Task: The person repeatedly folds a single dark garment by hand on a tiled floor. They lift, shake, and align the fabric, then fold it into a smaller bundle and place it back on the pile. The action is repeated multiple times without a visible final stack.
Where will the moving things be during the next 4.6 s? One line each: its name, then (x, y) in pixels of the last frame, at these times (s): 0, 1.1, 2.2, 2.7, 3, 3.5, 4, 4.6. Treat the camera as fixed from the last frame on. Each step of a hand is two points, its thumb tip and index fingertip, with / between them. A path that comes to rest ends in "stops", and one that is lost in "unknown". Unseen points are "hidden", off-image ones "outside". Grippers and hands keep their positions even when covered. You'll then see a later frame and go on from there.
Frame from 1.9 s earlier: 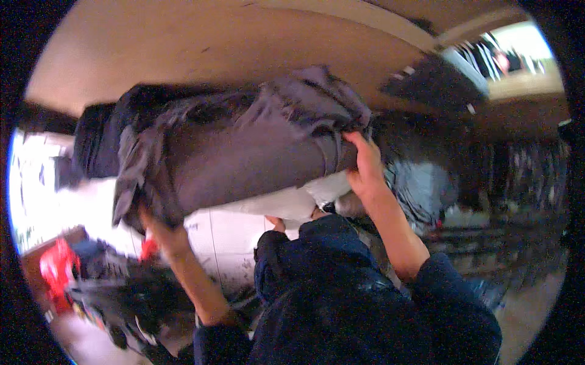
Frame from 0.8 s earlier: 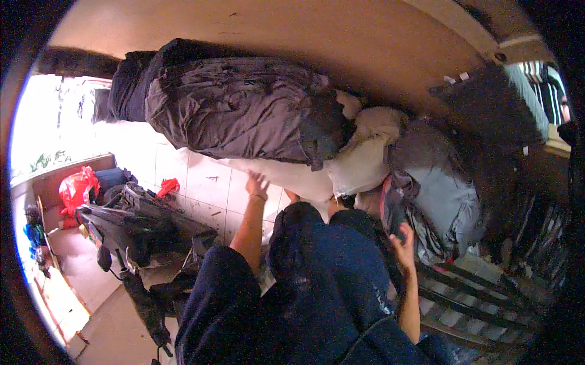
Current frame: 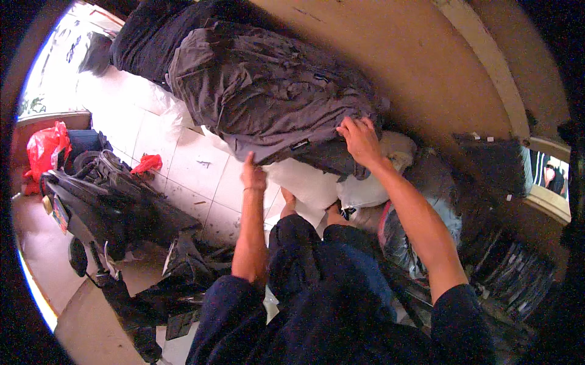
folded bundle of grey garments: (430, 201) (430, 201) (403, 197) (312, 93) (281, 110) stops
left hand: (250, 149)/(253, 153) (382, 200)/(374, 191) (403, 190)/(401, 181) (179, 119)/(186, 110) (252, 154)/(236, 136) (301, 164)/(297, 148) (418, 235)/(419, 233) (418, 241)/(412, 239)
right hand: (339, 132)/(342, 129) (424, 253)/(419, 254) (476, 231)/(470, 224) (395, 203)/(386, 191) (372, 241)/(370, 239) (397, 258)/(395, 257) (420, 243)/(423, 240) (440, 244)/(442, 242)

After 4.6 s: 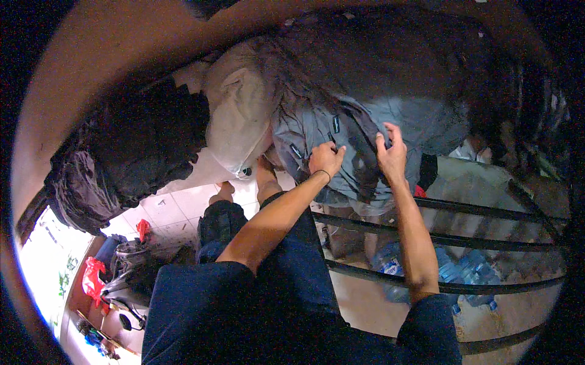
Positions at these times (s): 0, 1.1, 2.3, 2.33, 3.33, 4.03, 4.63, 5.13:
bunch of grey labelled garments: (366, 119) (363, 104) (350, 101) (350, 100) (352, 94) (351, 96) (349, 115) (331, 129)
left hand: (341, 149)/(331, 150) (354, 153)/(346, 133) (347, 142)/(340, 150) (352, 141)/(345, 148) (318, 151)/(299, 156) (340, 120)/(334, 126) (278, 71)/(282, 89) (295, 74)/(302, 75)
right hand: (381, 136)/(387, 129) (386, 146)/(387, 139) (362, 165)/(366, 143) (364, 161)/(367, 140) (380, 131)/(382, 127) (381, 148)/(381, 130) (395, 211)/(381, 179) (435, 224)/(422, 203)

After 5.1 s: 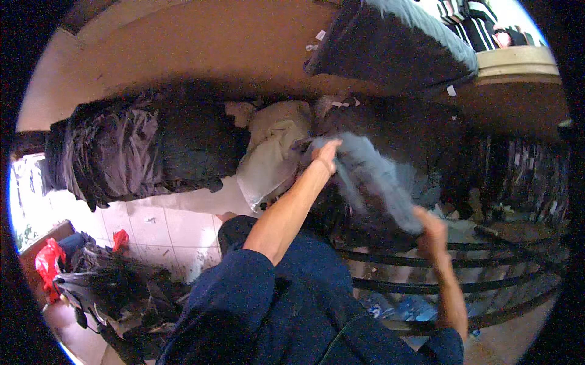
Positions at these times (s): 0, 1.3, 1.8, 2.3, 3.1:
bunch of grey labelled garments: (366, 173) (148, 225) (163, 152) (178, 149) (178, 149)
single grey garment: hidden hidden (328, 188) (320, 175) (393, 154)
left hand: (346, 138)/(348, 140) (70, 215)/(80, 208) (139, 161)/(129, 147) (275, 191)/(279, 173) (284, 155)/(278, 125)
right hand: (427, 224)/(419, 209) (215, 129)/(199, 110) (268, 201)/(271, 195) (342, 210)/(343, 196) (433, 221)/(431, 203)

